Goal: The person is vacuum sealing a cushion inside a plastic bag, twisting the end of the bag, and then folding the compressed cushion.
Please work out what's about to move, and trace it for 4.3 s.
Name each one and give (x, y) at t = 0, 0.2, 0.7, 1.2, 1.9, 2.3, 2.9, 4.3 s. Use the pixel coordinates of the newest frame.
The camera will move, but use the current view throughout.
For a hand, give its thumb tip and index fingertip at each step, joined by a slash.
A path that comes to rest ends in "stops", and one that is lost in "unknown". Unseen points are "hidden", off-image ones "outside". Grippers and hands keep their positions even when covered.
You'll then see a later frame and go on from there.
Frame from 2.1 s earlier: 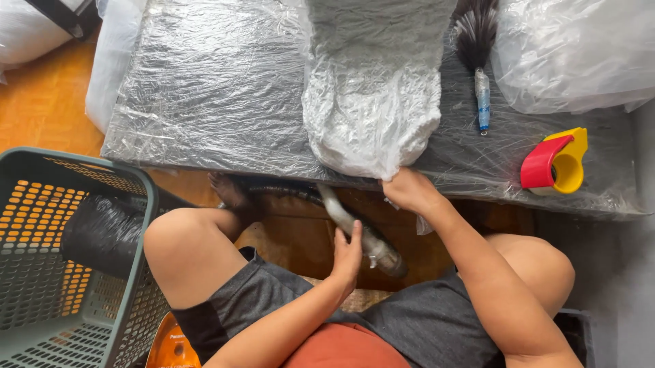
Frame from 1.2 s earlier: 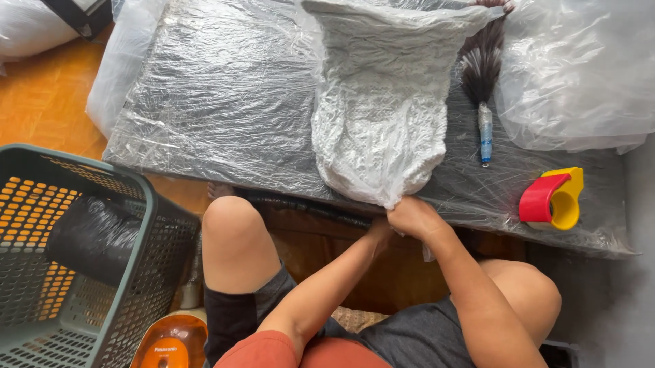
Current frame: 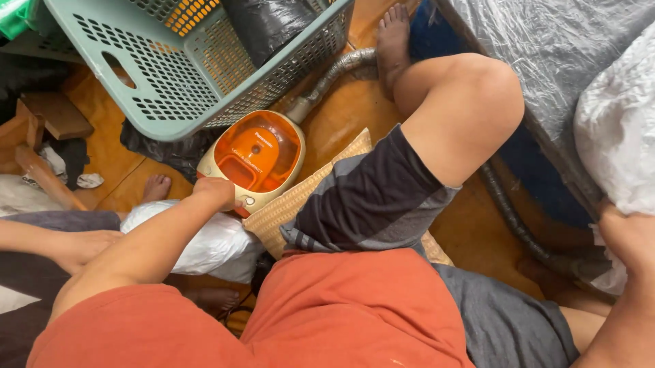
white cushion in clear plastic bag: (629, 118) (638, 112) outside outside outside outside outside outside
left hand: (247, 203)/(224, 199) (252, 199)/(225, 199) (256, 201)/(232, 199) (650, 35)/(603, 31) outside outside outside outside
right hand: (611, 195)/(630, 172) (613, 199)/(629, 183) (612, 207)/(599, 208) (596, 196)/(585, 207) (618, 217)/(605, 222) (653, 221)/(645, 228) (629, 190)/(620, 184) (595, 203)/(577, 221)

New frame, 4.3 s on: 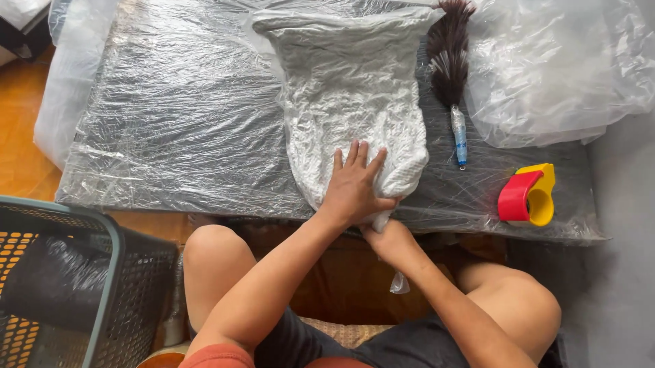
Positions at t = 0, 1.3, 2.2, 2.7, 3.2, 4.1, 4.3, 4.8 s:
white cushion in clear plastic bag: (354, 107) (363, 85) (357, 92) stops
left hand: (397, 207)/(385, 151) (338, 116)/(307, 106) (385, 178)/(378, 147) (389, 185)/(373, 149) (375, 196)/(358, 161) stops
right hand: (358, 231)/(368, 244) (380, 190)/(391, 199) (356, 209)/(364, 217) (356, 212)/(364, 220) stops

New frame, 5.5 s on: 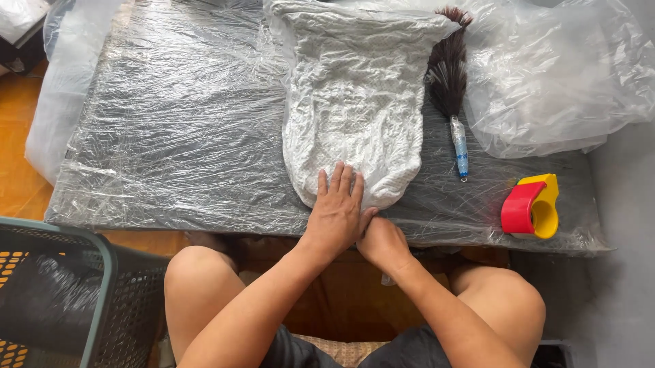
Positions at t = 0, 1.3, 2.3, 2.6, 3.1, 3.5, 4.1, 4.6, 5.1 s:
white cushion in clear plastic bag: (355, 104) (355, 111) (366, 106) (387, 116) (383, 150) (377, 121) (366, 111) (346, 141) (346, 156)
strip of clear tape: hidden hidden outside outside outside outside outside (493, 264) (352, 281)
left hand: (378, 211)/(359, 177) (358, 211)/(352, 219) (380, 233)/(371, 229) (387, 231)/(385, 233) (381, 229)/(382, 231) (370, 227)/(374, 230) (366, 228)/(374, 232) (343, 255)/(352, 257) (317, 247)/(352, 272)
right hand: (359, 227)/(366, 237) (356, 218)/(367, 229) (375, 244)/(378, 229) (372, 261)/(384, 233) (372, 283)/(380, 257) outside outside (489, 268)/(481, 266) (384, 275)/(385, 278)

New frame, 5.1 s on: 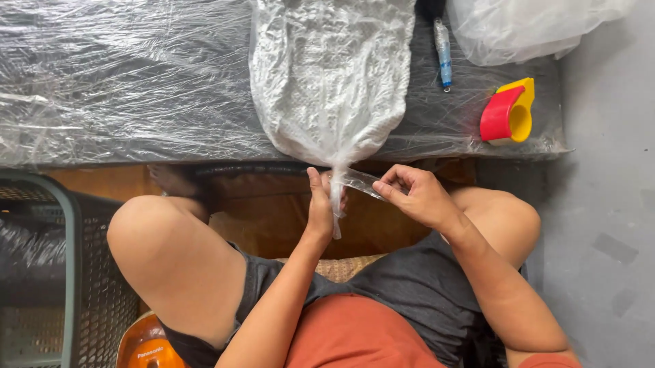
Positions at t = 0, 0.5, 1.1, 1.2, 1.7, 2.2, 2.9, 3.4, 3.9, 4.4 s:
white cushion in clear plastic bag: (333, 61) (331, 64) (329, 73) (329, 73) (331, 75) (327, 76) (329, 65) (338, 53) (344, 75) (344, 82)
strip of clear tape: (358, 182) (353, 178) (353, 172) (353, 172) (319, 178) (269, 176) (254, 181) (316, 170) (378, 176) (377, 181)
left hand: (308, 166)/(345, 189) (333, 165)/(345, 186) (335, 163)/(350, 190) (335, 163)/(350, 190) (336, 166)/(356, 191) (329, 162)/(355, 190) (316, 179)/(320, 181) (356, 175)/(367, 178) (372, 189)/(377, 184) (372, 184)/(372, 185)
right hand: (378, 186)/(379, 189) (380, 180)/(378, 181) (382, 178)/(375, 177) (381, 179)/(374, 178) (343, 172)/(319, 179) (320, 166)/(280, 180) (315, 198)/(315, 190) (355, 163)/(357, 160) (407, 184)/(403, 185) (390, 189)/(389, 194)

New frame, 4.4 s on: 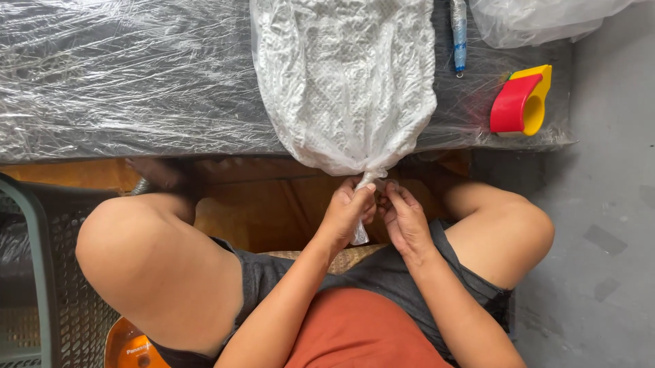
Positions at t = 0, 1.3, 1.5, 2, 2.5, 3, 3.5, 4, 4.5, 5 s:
strip of clear tape: (381, 185) (391, 185) (394, 187) (391, 185) (387, 188) (388, 189) (390, 184) (374, 181) (344, 183) (343, 183)
left hand: (373, 183)/(372, 182) (377, 181)/(376, 178) (376, 182)/(375, 178) (377, 182)/(376, 179) (377, 181)/(375, 178) (375, 181)/(374, 180) (375, 179)/(378, 184) (363, 176)/(381, 190) (356, 180)/(372, 203) (358, 179)/(374, 178)
right hand: (390, 185)/(388, 190) (406, 191)/(407, 182) (409, 192)/(421, 187) (403, 192)/(403, 180) (399, 192)/(394, 191) (403, 195)/(392, 188) (404, 178)/(405, 197) (362, 188)/(372, 197) (366, 180)/(368, 185) (388, 175)/(388, 178)

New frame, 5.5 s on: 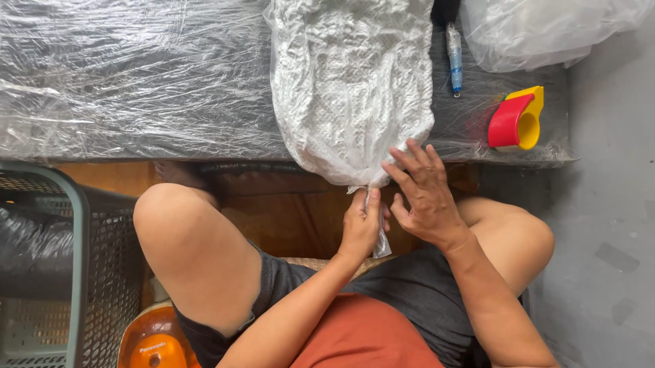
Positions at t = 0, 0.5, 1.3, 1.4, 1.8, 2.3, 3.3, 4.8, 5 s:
white cushion in clear plastic bag: (353, 80) (369, 66) (424, 67) (425, 67) (411, 52) (381, 38) (361, 19) stops
left hand: (375, 187)/(384, 204) (388, 203)/(369, 206) (435, 177)/(444, 169) (427, 172)/(439, 159) (393, 123)/(433, 106) (365, 106)/(377, 95) (368, 133)/(353, 84) (353, 121)/(364, 58) (355, 119)/(362, 59)
right hand: (397, 192)/(382, 163) (386, 185)/(392, 162) (423, 165)/(436, 152) (428, 164)/(441, 150) (425, 150)/(441, 142) (380, 164)/(393, 136) (361, 126)/(366, 76) (366, 97)/(375, 49) (362, 126)/(378, 53)

